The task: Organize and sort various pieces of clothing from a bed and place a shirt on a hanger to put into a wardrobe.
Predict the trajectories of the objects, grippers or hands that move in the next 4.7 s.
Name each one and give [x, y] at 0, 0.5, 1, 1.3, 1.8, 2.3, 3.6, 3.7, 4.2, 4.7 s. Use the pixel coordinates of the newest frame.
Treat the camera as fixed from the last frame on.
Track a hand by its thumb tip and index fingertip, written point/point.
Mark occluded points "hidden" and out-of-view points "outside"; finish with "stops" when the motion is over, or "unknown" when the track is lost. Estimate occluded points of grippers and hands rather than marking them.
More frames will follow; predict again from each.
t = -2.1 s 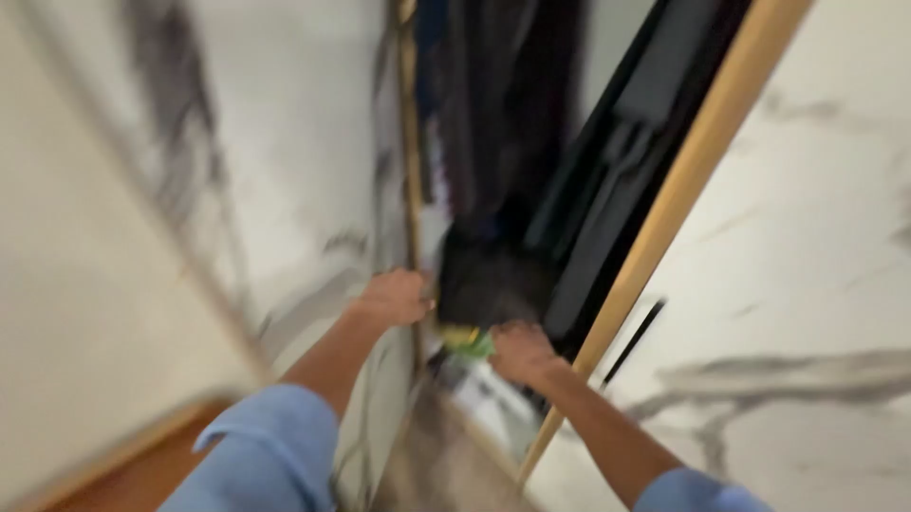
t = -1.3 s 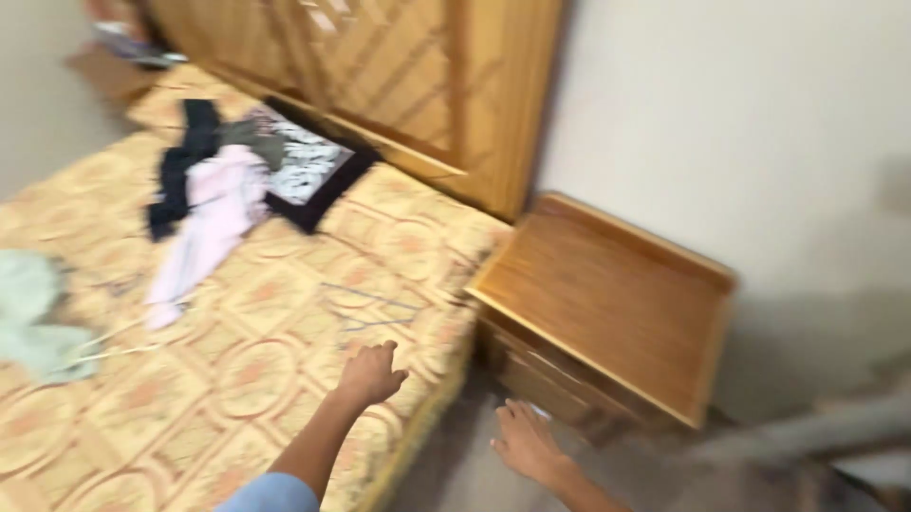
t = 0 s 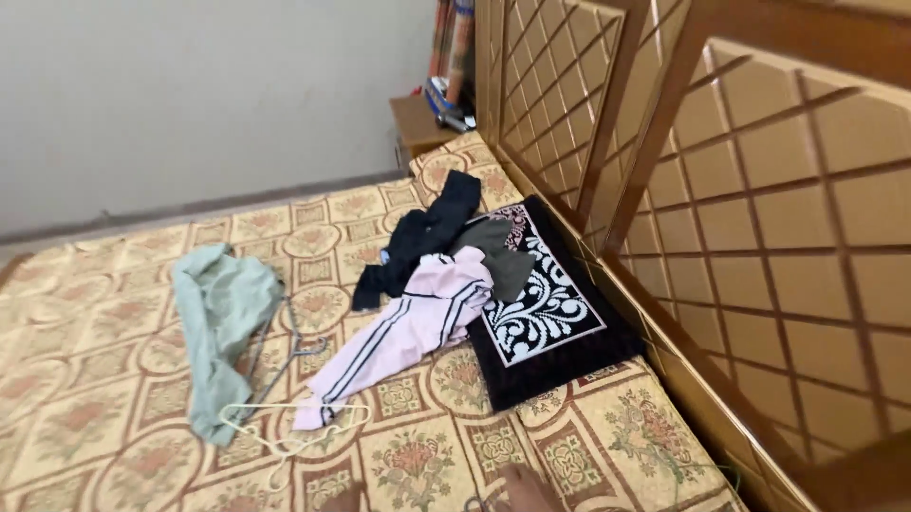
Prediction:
pink shirt with black stripes: [413, 324] [413, 324] [428, 297] [428, 312] [416, 348] outside hidden hidden hidden hidden
black long-sleeved shirt: [424, 235] [424, 235] [424, 235] [424, 235] [424, 235] [424, 235] [424, 235] [424, 235] [388, 244] [386, 295]
white garment: hidden hidden [431, 250] [431, 250] [431, 250] [431, 250] [431, 250] [426, 275] [423, 293] hidden
dark olive garment: [498, 256] [498, 256] [498, 256] [498, 256] [498, 256] [498, 256] [498, 256] [498, 256] [477, 259] [462, 311]
left hand: [373, 490]/[369, 465] [395, 385]/[391, 363] [399, 352]/[391, 333] [389, 369]/[398, 355] [401, 425]/[402, 421] outside unknown
right hand: [495, 502]/[499, 471] [459, 400]/[457, 375] [445, 378]/[449, 341] [447, 387]/[450, 341] [450, 401]/[450, 387] [425, 458]/[427, 411] [418, 284]/[417, 249] [418, 285]/[417, 253] [417, 303]/[417, 289] [421, 356]/[417, 360]

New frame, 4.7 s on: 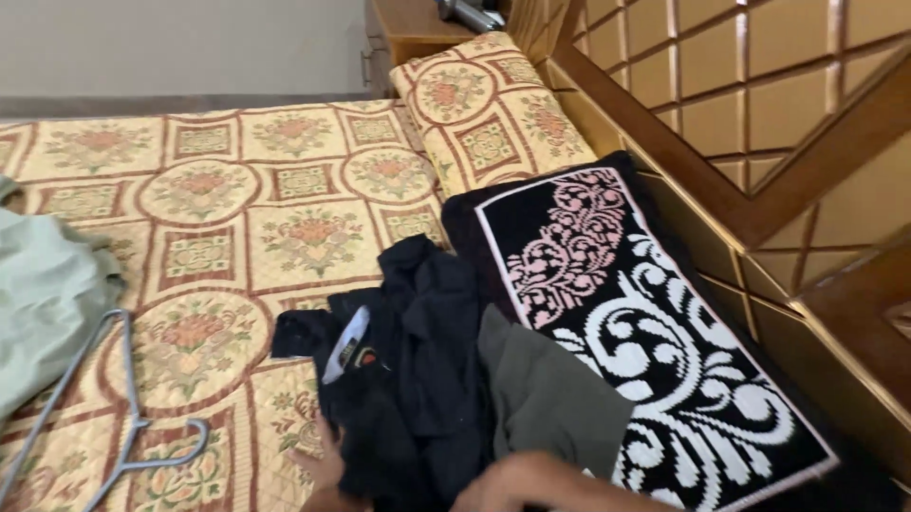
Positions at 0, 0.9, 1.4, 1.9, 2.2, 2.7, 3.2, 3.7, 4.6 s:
black long-sleeved shirt: [406, 384] [418, 374] [418, 374] [418, 374] [418, 374] outside outside outside outside
dark olive garment: [548, 398] [587, 462] [609, 498] [609, 498] [609, 498] [609, 498] outside outside outside
left hand: [377, 456]/[366, 417] [319, 424]/[334, 387] [389, 435]/[392, 399] [394, 426]/[410, 374] [408, 507]/[396, 468] outside outside outside unknown
right hand: outside/[458, 507] [457, 431]/[463, 422] [427, 418]/[442, 366] outside/[435, 478] outside/[430, 483] outside outside outside unknown

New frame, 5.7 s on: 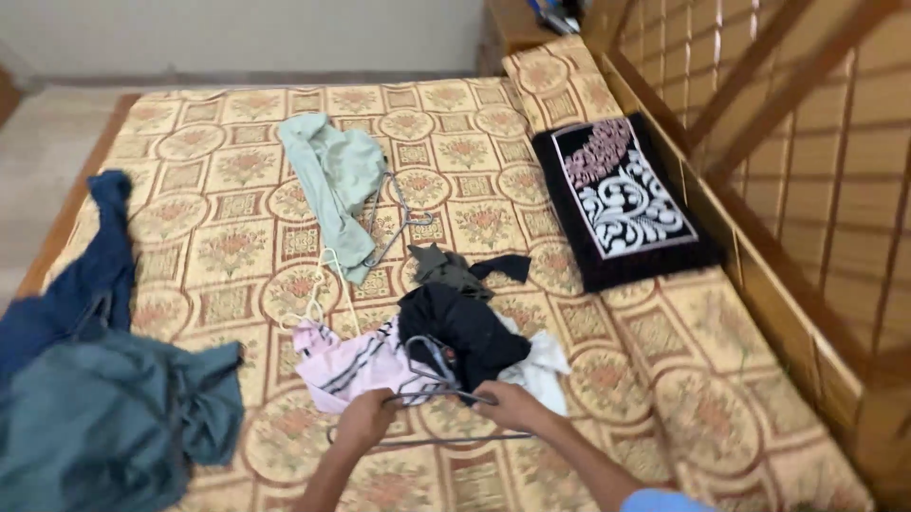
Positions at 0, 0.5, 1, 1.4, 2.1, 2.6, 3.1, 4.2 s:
light green button-up shirt: [335, 178] [335, 178] [335, 178] [335, 178] [335, 178] [333, 177] [354, 215] [394, 353]
gray hanger: [431, 408] [397, 430] [420, 418] [440, 366] [442, 282] [453, 282] stops
left hand: [397, 404]/[391, 409] [344, 392]/[344, 396] [371, 378]/[373, 378] [399, 361]/[394, 350] [404, 268]/[400, 263] [372, 253]/[362, 253] [388, 273]/[383, 274] [379, 396]/[367, 375]
right hand: [473, 411]/[474, 402] [390, 450]/[403, 456] [421, 425]/[428, 436] [483, 388]/[480, 396] [441, 292]/[458, 259] [440, 296]/[454, 262] [434, 290]/[449, 255] [351, 422]/[357, 408]

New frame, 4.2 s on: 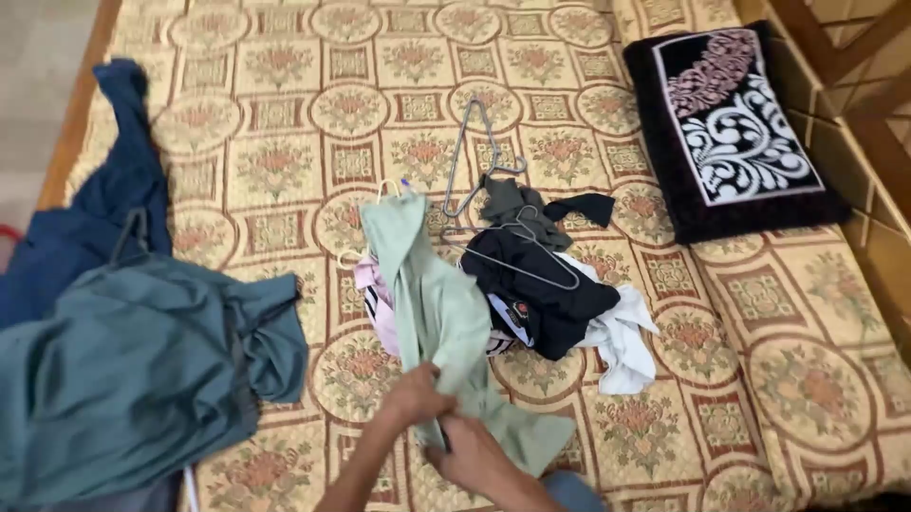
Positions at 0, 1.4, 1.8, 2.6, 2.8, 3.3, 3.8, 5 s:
light green button-up shirt: [448, 327] [471, 362] [487, 355] [461, 242] [461, 242] [461, 242] [461, 242] [479, 298]
left hand: [453, 405]/[434, 372] [398, 427]/[410, 360] [338, 345]/[333, 323] [396, 247]/[370, 230] [407, 340]/[379, 330] [411, 335]/[384, 318] [416, 344]/[380, 328] [436, 367]/[411, 358]
right hand: [431, 444]/[434, 424] [591, 335]/[572, 330] [600, 319]/[595, 313] [503, 250]/[518, 230] [486, 327]/[489, 294] [463, 325]/[453, 284] [467, 353]/[460, 290] unknown

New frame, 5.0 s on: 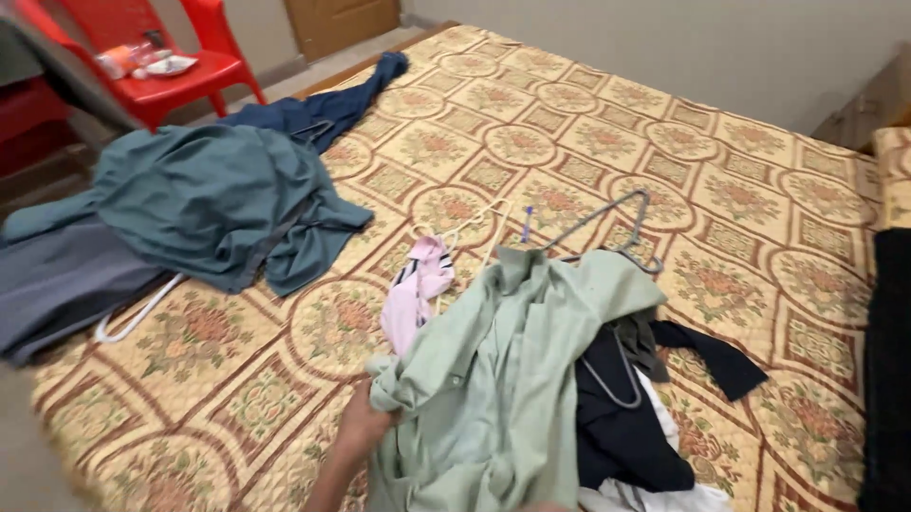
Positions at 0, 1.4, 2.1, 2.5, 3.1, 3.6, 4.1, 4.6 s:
light green button-up shirt: [498, 384] [388, 338] [398, 403] [389, 424] [385, 397] [371, 430] [396, 430] [387, 432]
left hand: [397, 410]/[385, 382] [300, 342]/[277, 324] outside [339, 488]/[336, 490] [361, 491]/[361, 480] [374, 457]/[369, 453] [394, 464]/[393, 461] [397, 472]/[389, 470]

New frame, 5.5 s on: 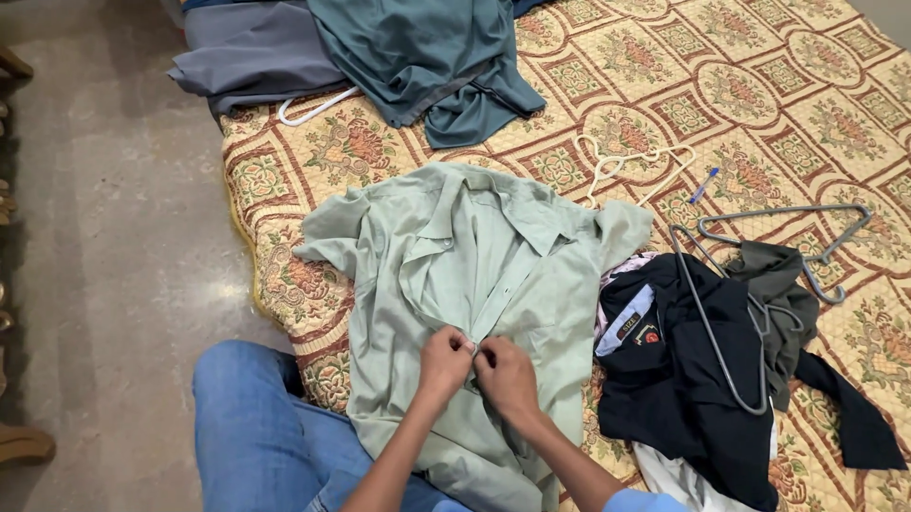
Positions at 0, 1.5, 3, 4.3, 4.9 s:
light green button-up shirt: [470, 320] [470, 316] [481, 310] [481, 327] [486, 332]
left hand: [469, 344]/[463, 345] [464, 341]/[464, 345] [463, 337]/[463, 346] [459, 281]/[438, 287] [392, 196]/[401, 202]
right hand: [478, 356]/[481, 349] [481, 355]/[481, 348] [484, 352]/[485, 350] [491, 352]/[497, 362] [500, 346]/[503, 360]

